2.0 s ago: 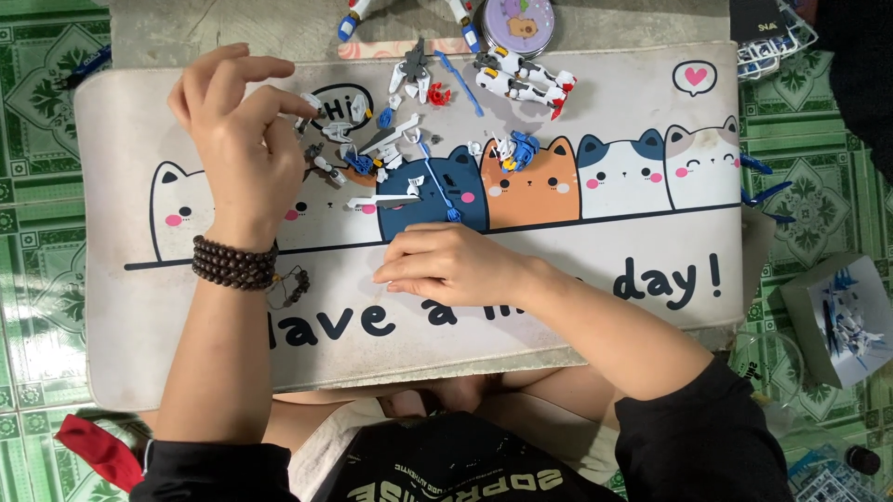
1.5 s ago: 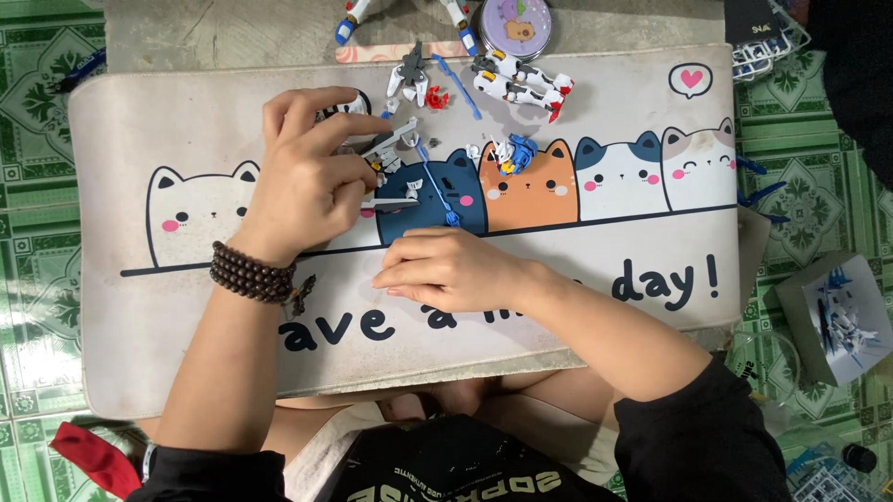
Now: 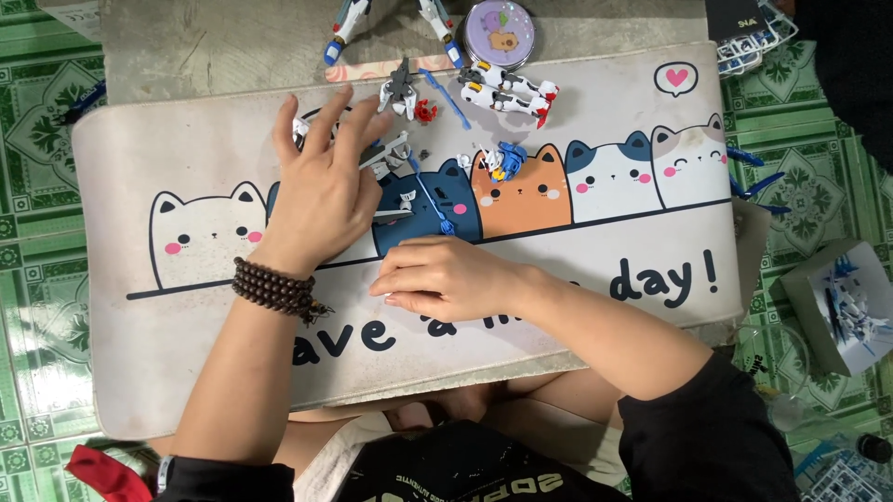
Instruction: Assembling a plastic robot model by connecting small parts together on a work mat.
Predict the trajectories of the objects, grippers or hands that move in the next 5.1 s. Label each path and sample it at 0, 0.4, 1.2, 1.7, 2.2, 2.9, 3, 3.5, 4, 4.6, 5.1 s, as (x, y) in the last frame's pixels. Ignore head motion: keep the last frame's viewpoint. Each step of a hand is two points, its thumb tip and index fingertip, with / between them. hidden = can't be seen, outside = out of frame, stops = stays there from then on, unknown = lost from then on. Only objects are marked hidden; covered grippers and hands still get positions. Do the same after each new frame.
white and grey robot arm: (300, 130) (300, 130) (291, 119) (269, 104) (288, 108) (295, 126) (302, 136) (284, 146) (306, 119) (294, 198) (333, 207)
small white armor shell: (388, 296) (386, 293) (387, 295) (385, 291) (384, 286) (385, 287) (385, 285) (366, 205) (359, 178) (365, 196) (354, 207)
left hand: (359, 167)/(374, 105) (240, 127)/(247, 83) (293, 118)/(296, 109) (285, 113)/(279, 73) (307, 129)/(296, 99) (313, 142)/(300, 117) (315, 147)/(300, 123) (305, 149)/(295, 120) (304, 136)/(309, 117) (317, 216)/(310, 195) (345, 221)/(331, 199)
right hand: (391, 298)/(378, 293) (393, 292)/(377, 291) (386, 296)/(376, 298) (389, 302)/(373, 295) (394, 294)/(376, 277) (395, 293)/(383, 287) (392, 284)/(381, 281) (375, 211)/(365, 205) (364, 189)/(359, 174) (361, 204)/(362, 188) (359, 217)/(355, 201)

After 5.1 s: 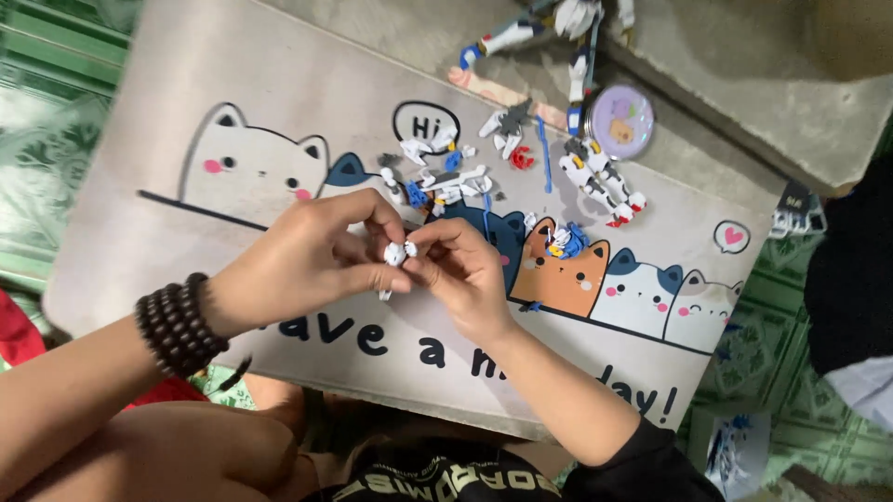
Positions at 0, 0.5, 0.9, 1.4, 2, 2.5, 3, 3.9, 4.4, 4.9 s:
white and grey robot arm: (391, 265) (384, 288) (381, 293) (407, 289) (405, 288) (400, 300) (396, 305) (383, 287) (338, 238) (341, 282)
small white armor shell: (410, 250) (402, 275) (398, 279) (432, 285) (438, 281) (418, 285) (411, 283) (407, 290) (390, 300) (358, 376)
left hand: (398, 289)/(390, 244) (386, 311)/(386, 276) (386, 304)/(394, 282) (394, 287)/(433, 268) (391, 299)/(425, 265) (387, 317)/(407, 284) (379, 316)/(402, 287) (365, 319)/(385, 280) (336, 270)/(320, 189) (302, 282)/(314, 181)
right hand: (411, 267)/(415, 241) (401, 298)/(407, 267) (407, 297)/(408, 263) (433, 292)/(438, 273) (439, 290)/(446, 275) (419, 296)/(419, 276) (415, 293)/(412, 276) (410, 305)/(414, 282) (396, 315)/(394, 297) (366, 375)/(348, 373)

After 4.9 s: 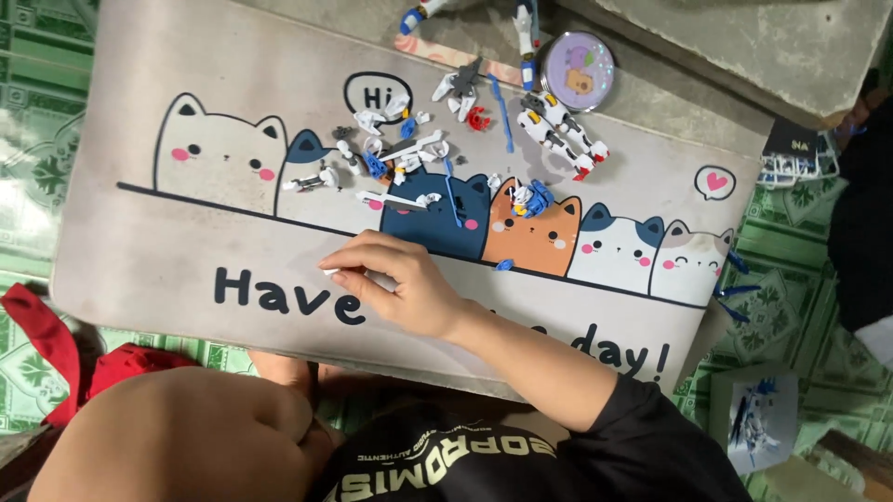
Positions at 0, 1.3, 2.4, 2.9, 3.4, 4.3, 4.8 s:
small white armor shell: (331, 271) (317, 277) hidden (368, 181) (369, 181) (355, 211) (325, 238)
small white armor cap: hidden hidden hidden (340, 168) (354, 161) (346, 198) (319, 234)
left hand: (278, 178)/(284, 90) (340, 153)/(341, 124) (414, 181)/(418, 173) (318, 172)/(336, 177) (335, 170)/(351, 177) (331, 209)/(339, 206) (305, 252)/(308, 245)
right hand: (338, 273)/(321, 265) (334, 288)/(314, 277) (351, 245)/(331, 228) (383, 188)/(364, 169) (381, 193)/(371, 164) (363, 219)/(357, 186) (337, 245)/(334, 233)

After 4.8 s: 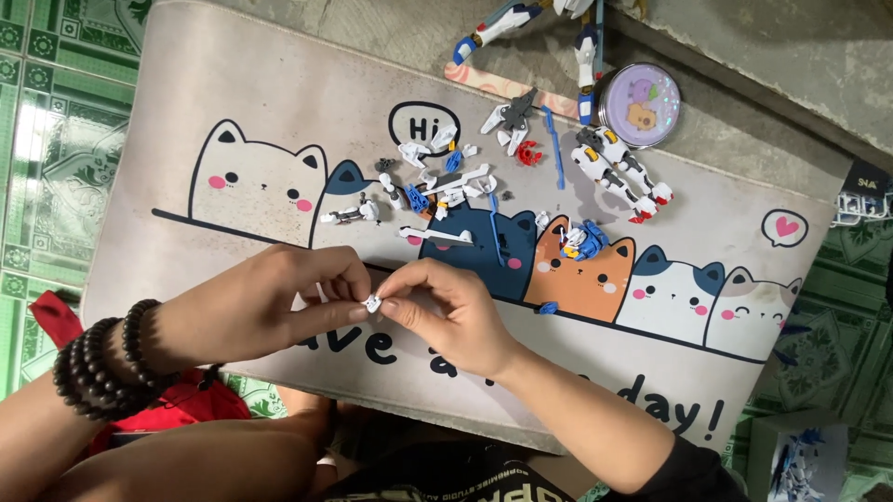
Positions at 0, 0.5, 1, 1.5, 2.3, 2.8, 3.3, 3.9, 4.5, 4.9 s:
small white armor shell: (374, 303) (380, 286) (397, 271) (405, 278) (404, 274) (403, 276) (403, 266) stops
small white armor cap: (370, 303) (366, 266) (361, 230) (392, 265) (393, 270) (397, 272) (396, 262) (395, 259) (393, 262) (396, 276)
left hand: (355, 322)/(358, 314) (339, 249)/(335, 242) (351, 247)/(353, 237) (376, 272)/(394, 264) (381, 288)/(387, 286) (384, 282)/(396, 292) (383, 274)/(400, 281) (381, 263)/(400, 282) (374, 265)/(388, 287) (385, 276)/(390, 297)
right hand: (387, 309)/(384, 298) (385, 300)/(388, 284) (403, 286)/(406, 265) (413, 288)/(417, 272) (416, 286)/(417, 254) (415, 285)/(412, 260) (410, 285)/(411, 262) (410, 280)/(403, 253) (410, 279)/(402, 260) (415, 272)/(406, 259)

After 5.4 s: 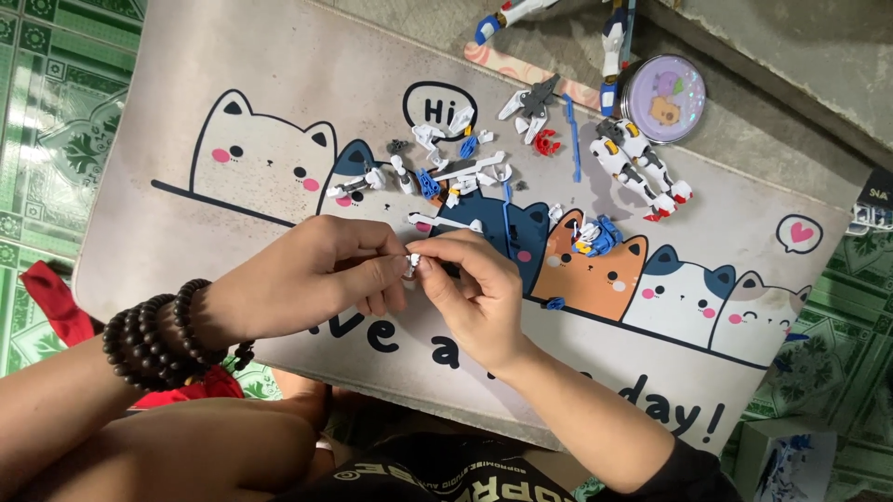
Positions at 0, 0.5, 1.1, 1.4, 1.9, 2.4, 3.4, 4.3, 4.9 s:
small white armor cap: (407, 271) (413, 269) (408, 258) (401, 256) (401, 260) (398, 253) (410, 250) stops
left hand: (384, 275)/(396, 294) (397, 264)/(411, 293) (391, 257)/(396, 290) (384, 258)/(394, 281) (378, 264)/(389, 282) (374, 258)/(388, 276) (390, 255)/(390, 261) (393, 249)/(395, 258) (393, 248)/(409, 253)
right hand: (420, 267)/(414, 250) (424, 266)/(425, 252) (432, 258)/(431, 241) (425, 262)/(422, 251) (423, 259)/(419, 244) (423, 263)/(423, 250) (427, 270)/(432, 255) (420, 262)/(419, 242) (420, 261)/(425, 245)

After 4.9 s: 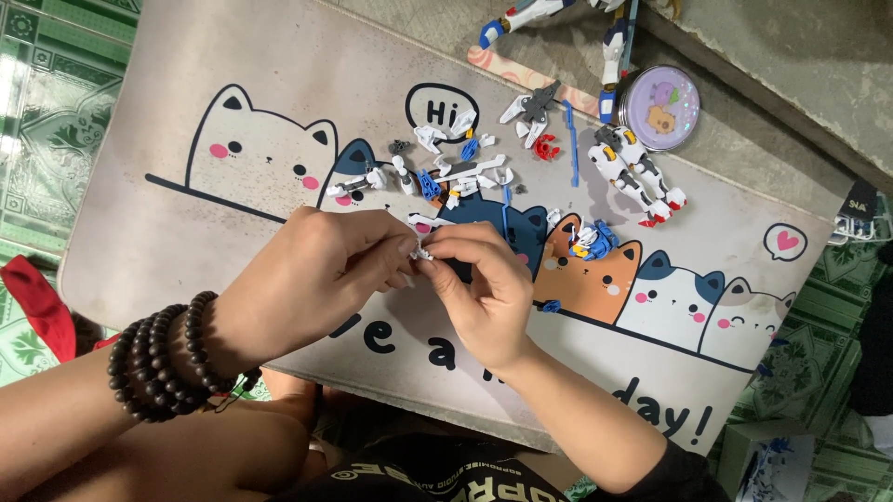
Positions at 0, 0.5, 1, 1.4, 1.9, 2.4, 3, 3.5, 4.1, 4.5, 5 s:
small white armor shell: (424, 254) (424, 250) (426, 262) (436, 258) (461, 253) (470, 236) (467, 239) (462, 231) (582, 227) (561, 223) (477, 236)
small white armor cap: (417, 251) (419, 244) (418, 257) (427, 253) (448, 245) (456, 236) (459, 241) (458, 232) hidden hidden hidden
left hand: (398, 254)/(413, 259) (399, 253)/(408, 258) (402, 254)/(404, 259) (412, 247)/(418, 255) (426, 249)/(441, 257) (435, 250)/(452, 250) (439, 254)/(455, 235) (446, 254)/(459, 231) (466, 217)/(474, 205) (498, 218)/(508, 205) (450, 266)/(457, 254)
right hand: (422, 267)/(428, 251) (420, 267)/(428, 250) (425, 271)/(428, 259) (435, 271)/(442, 261) (464, 267)/(461, 255) (474, 253)/(459, 250) (467, 259)/(473, 246) (465, 254)/(467, 242) (571, 242)/(578, 229) (551, 239)/(560, 230) (478, 254)/(482, 240)

